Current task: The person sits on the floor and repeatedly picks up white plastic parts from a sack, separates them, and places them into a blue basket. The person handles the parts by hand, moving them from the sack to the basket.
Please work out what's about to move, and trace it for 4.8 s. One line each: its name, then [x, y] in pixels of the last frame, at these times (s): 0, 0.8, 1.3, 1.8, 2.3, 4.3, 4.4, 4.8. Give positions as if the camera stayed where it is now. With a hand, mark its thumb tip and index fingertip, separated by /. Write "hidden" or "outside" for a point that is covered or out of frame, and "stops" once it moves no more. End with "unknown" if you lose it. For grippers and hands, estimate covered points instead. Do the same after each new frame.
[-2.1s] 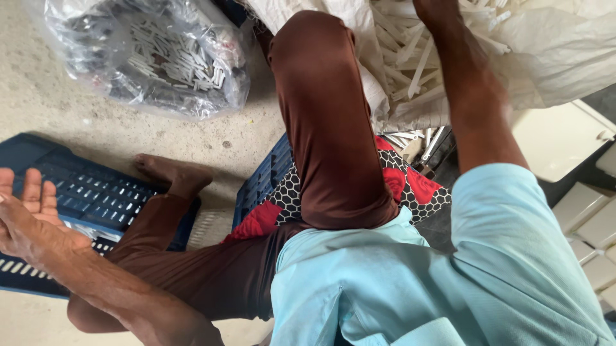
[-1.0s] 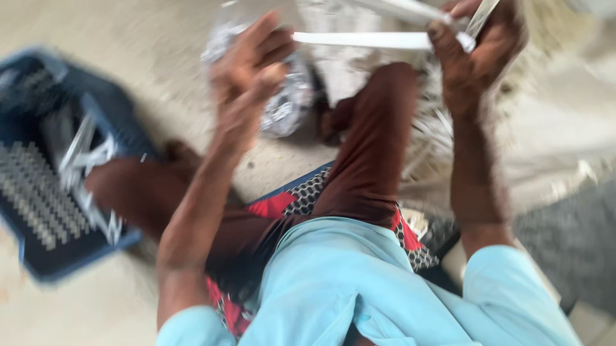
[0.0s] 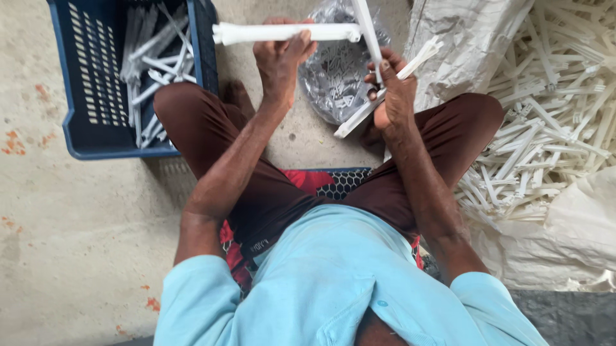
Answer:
bunch of long white plastic strips: [356, 53] [374, 79] [337, 68] [320, 93] [318, 87] [242, 1] [248, 7] [261, 20]
left hand: [305, 33]/[299, 28] [352, 104]/[353, 82] [318, 70]/[320, 67] [312, 67]/[310, 71] [327, 86]/[317, 82] [259, 3]/[261, 7] [258, 26]/[259, 28] unknown
right hand: [381, 60]/[382, 51] [369, 70]/[369, 70] [346, 90]/[345, 86] [348, 101]/[357, 71] [320, 134]/[315, 125] unknown

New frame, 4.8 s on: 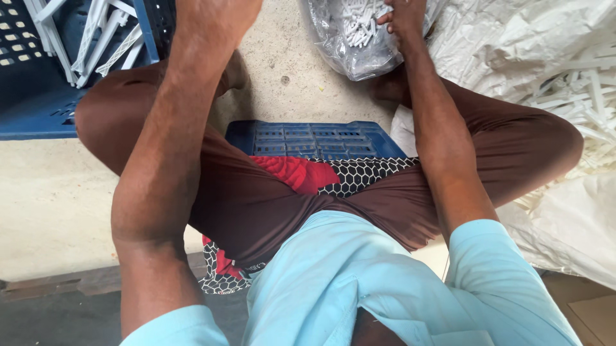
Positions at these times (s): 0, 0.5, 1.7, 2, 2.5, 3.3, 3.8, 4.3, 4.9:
bunch of long white plastic strips: outside outside [347, 55] [346, 56] [343, 54] [353, 3] outside outside outside
handful of small white plastic pins: hidden [464, 1] [468, 79] [461, 78] [439, 78] hidden hidden hidden hidden
right hand: outside outside [440, 73]/[444, 62] [436, 74]/[436, 66] [456, 48]/[436, 73] outside outside outside outside

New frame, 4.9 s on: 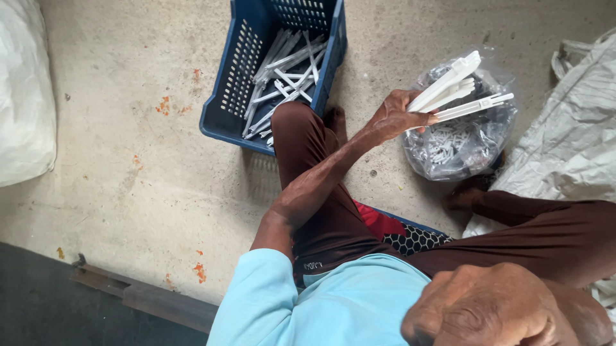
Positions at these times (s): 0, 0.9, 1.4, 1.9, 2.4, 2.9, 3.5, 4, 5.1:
bunch of long white plastic strips: [441, 96] [437, 120] [438, 126] [437, 130] [439, 130] stops
left hand: [434, 120]/[433, 105] [432, 137]/[432, 124] [433, 144]/[432, 131] stops
right hand: [539, 343]/outside [509, 136]/[508, 132] [509, 140]/[506, 139] [505, 141]/[498, 156] [508, 141]/[502, 149] [511, 146]/[501, 159] [503, 151]/[497, 162] stops

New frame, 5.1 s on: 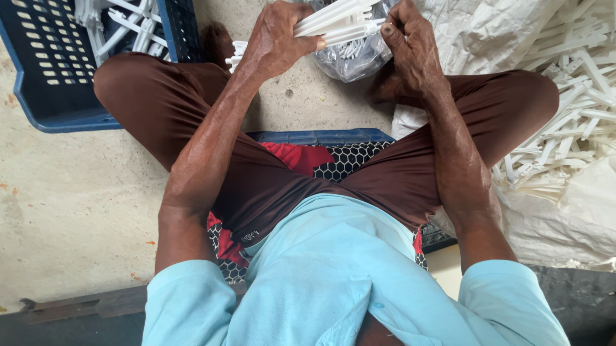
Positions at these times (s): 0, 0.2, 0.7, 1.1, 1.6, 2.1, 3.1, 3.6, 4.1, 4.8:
bunch of long white plastic strips: [325, 23] [327, 25] [328, 28] [325, 28] [329, 32] [327, 32] [224, 19] [147, 9] outside [318, 15]
handful of small white plastic pins: hidden hidden hidden hidden hidden hidden [402, 33] [397, 17] [393, 32] [411, 10]
right hand: [391, 28]/[394, 38] [390, 21]/[394, 43] [390, 21]/[397, 40] [394, 29]/[394, 38] [390, 19]/[388, 42] [385, 20]/[387, 42] [405, 6]/[401, 12] outside outside/[395, 2] [400, 6]/[409, 3]

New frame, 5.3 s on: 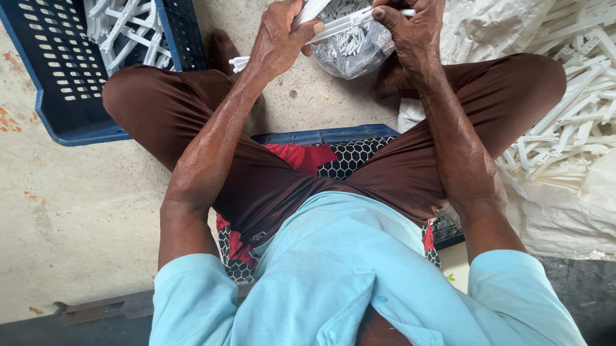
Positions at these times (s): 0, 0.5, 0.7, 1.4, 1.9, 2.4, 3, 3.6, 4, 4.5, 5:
left hand: [319, 24]/[316, 15] [320, 27]/[319, 13] [318, 23]/[315, 20] [321, 26]/[316, 19] [319, 23]/[312, 25] [318, 24]/[314, 22] [317, 19]/outside [319, 22]/[312, 6] [321, 23]/outside [321, 24]/outside [323, 27]/[318, 6]
right hand: [375, 17]/[379, 11] [376, 9]/[381, 29] [380, 16]/[382, 26] [375, 14]/[377, 19] [375, 16]/[377, 25] [374, 15]/[375, 20] [373, 13]/[375, 22] [377, 13]/[379, 32] [376, 18]/[380, 26] [382, 15]/[384, 32] [375, 17]/[380, 25]

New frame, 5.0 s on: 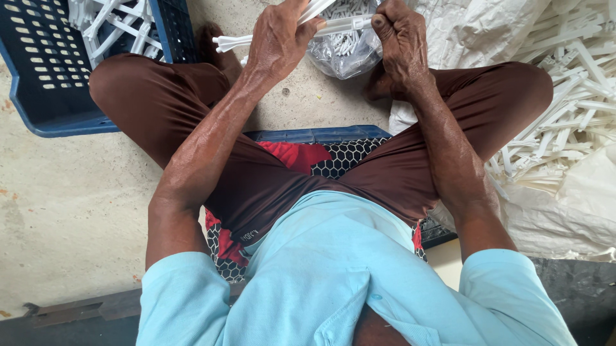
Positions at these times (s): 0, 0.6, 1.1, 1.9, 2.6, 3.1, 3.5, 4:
left hand: [320, 24]/[316, 2] [321, 22]/[313, 16] stops
right hand: [374, 17]/[378, 25] [380, 17]/[383, 39] [379, 17]/[380, 29] [386, 13]/[388, 32] [382, 19]/[384, 30] [381, 17]/[382, 28] [381, 19]/[384, 32] [388, 12]/[388, 32]

